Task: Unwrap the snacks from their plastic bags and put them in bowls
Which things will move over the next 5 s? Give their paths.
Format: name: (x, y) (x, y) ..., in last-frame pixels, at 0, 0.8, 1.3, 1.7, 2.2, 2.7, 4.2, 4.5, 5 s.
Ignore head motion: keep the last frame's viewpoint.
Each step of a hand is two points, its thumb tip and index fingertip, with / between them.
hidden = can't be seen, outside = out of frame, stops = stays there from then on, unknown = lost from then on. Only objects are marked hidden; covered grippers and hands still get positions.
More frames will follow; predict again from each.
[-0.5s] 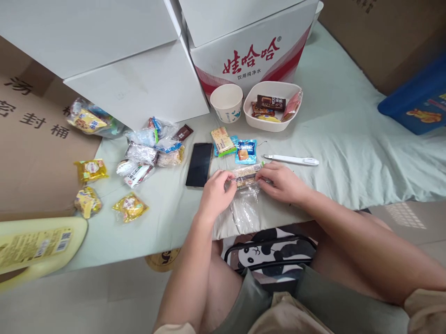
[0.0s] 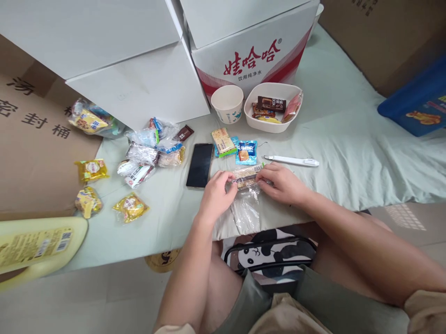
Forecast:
clear plastic bag: (245, 193) (241, 187) (239, 187) (236, 183) (244, 189) (247, 176) (244, 186) (244, 187) (238, 179)
white snack packet: hidden hidden (238, 188) (240, 182) (240, 175) hidden (271, 95) (265, 93) (274, 87)
green-edged cracker packet: (246, 178) (246, 181) (246, 178) (255, 190) (249, 181) (253, 183) hidden (294, 106) (289, 100)
left hand: (233, 184)/(236, 180) (212, 169)/(213, 171) (211, 161)/(209, 166) (207, 160)/(206, 166) (211, 162)/(209, 167) (220, 165)/(221, 171) (213, 169)/(208, 177) stops
right hand: (260, 182)/(257, 185) (258, 194)/(260, 195) (253, 187)/(251, 188) (261, 184)/(252, 182) (251, 184)/(244, 173) (246, 197)/(243, 170) (285, 97)/(293, 98) (279, 90)/(292, 98) (294, 81)/(302, 82)

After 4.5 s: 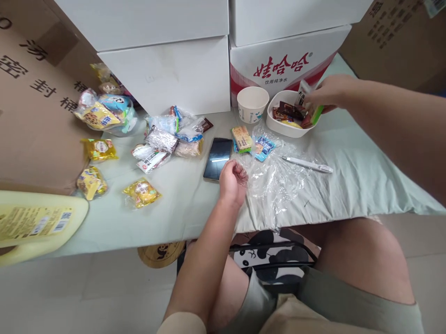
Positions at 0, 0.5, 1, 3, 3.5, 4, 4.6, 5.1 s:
clear plastic bag: (269, 181) (263, 173) (262, 171) (263, 170) (263, 173) (266, 184) (263, 172) (263, 177)
white snack packet: (305, 95) (314, 90) (321, 86) (305, 114) stops
green-edged cracker packet: (315, 113) (312, 107) (308, 108) (311, 100) (313, 98) stops
left hand: (238, 159)/(233, 168) (240, 161)/(234, 168) (240, 162)/(235, 168) (239, 164)/(235, 170) (240, 162)/(235, 170) (262, 163)/(253, 168) (236, 143)/(230, 150) (233, 145)/(230, 151)
right hand: (306, 96)/(319, 105) (321, 90)/(332, 92) (333, 78)/(339, 69) (302, 119)/(316, 104) (316, 108)/(322, 100) (279, 186)/(270, 168) (287, 181)/(280, 180) (292, 171)/(288, 165)

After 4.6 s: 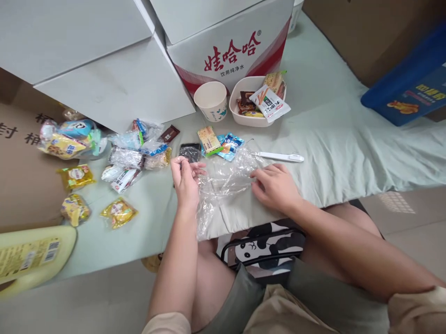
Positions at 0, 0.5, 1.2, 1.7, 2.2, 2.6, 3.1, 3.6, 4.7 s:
clear plastic bag: (224, 178) (224, 184) (237, 175) (238, 174) (239, 172) (233, 173) (233, 174) stops
left hand: (187, 155)/(186, 161) (183, 158)/(186, 163) (215, 203)/(211, 181) (219, 206)/(219, 188) (214, 190)/(212, 185) (191, 173)/(190, 175) (195, 173)/(193, 176) (209, 180)/(208, 181) (202, 180)/(204, 177)
right hand: (253, 182)/(247, 181) (256, 172)/(251, 166) (272, 157)/(275, 156) (273, 155)/(276, 152) (275, 155)/(278, 152) (272, 159)/(274, 157) (270, 161)/(271, 159) (266, 167)/(264, 165) (266, 171)/(253, 158)

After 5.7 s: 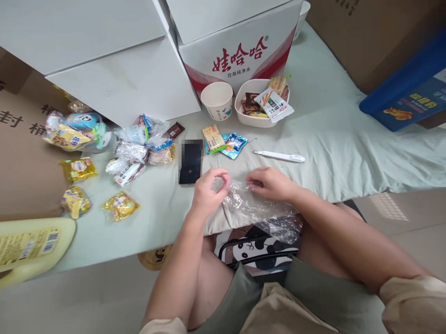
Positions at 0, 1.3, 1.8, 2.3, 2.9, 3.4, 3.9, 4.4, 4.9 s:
clear plastic bag: (249, 202) (243, 189) (243, 192) (241, 185) (243, 188) (246, 190) (246, 190) (243, 190) (241, 192)
left hand: (227, 181)/(227, 173) (233, 174)/(229, 164) (223, 177)/(222, 176) (229, 176)/(225, 172) (235, 178)/(229, 173) (236, 181)/(232, 176) stops
right hand: (252, 186)/(246, 183) (247, 184)/(238, 167) (256, 174)/(251, 176) (253, 166)/(248, 161) (249, 174)/(247, 169) (250, 173)/(247, 171) (249, 174)/(247, 171) (246, 179)/(245, 178) (246, 182)/(244, 181)

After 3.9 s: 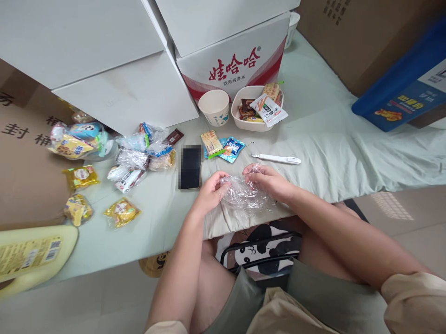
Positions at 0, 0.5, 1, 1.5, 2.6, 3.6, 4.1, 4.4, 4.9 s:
clear plastic bag: (244, 193) (241, 193) (240, 195) (239, 197) (240, 201) (231, 186) (236, 188) (236, 200) (232, 180)
left hand: (234, 184)/(230, 180) (235, 185)/(230, 181) (234, 185)/(231, 181) (232, 186)/(232, 183) (233, 190)/(236, 186) (218, 177)/(215, 168) (223, 181)/(221, 177) (225, 183)/(229, 181) (230, 177)/(222, 168)
right hand: (247, 177)/(244, 175) (244, 182)/(243, 181) (244, 185)/(242, 185) (244, 190)/(240, 191) (244, 194)/(238, 194) (244, 182)/(247, 179) (267, 149)/(254, 158) (243, 201)/(244, 200) (241, 181)/(239, 181)

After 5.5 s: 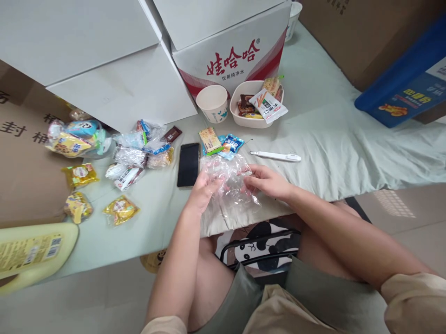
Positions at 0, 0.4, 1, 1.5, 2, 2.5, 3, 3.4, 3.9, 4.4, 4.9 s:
clear plastic bag: (229, 183) (228, 184) (231, 189) (229, 185) (230, 173) (231, 177) (235, 178) (240, 176) (239, 173) (223, 161) (202, 78)
left hand: (226, 177)/(218, 165) (229, 179)/(226, 174) (237, 190)/(237, 182) (234, 184)/(231, 182) (215, 175)/(204, 169) (217, 182)/(208, 171) (214, 168)/(207, 164) (240, 186)/(241, 171) (235, 179)/(231, 170) (226, 162)/(216, 157) (206, 91)/(199, 85)
right hand: (241, 182)/(237, 178) (241, 186)/(238, 184) (242, 188)/(240, 191) (242, 186)/(238, 186) (250, 170)/(247, 170) (250, 177)/(246, 178) (245, 178)/(246, 157) (245, 175)/(245, 154) (245, 174)/(243, 169) (236, 181)/(226, 166) (232, 189)/(228, 188)

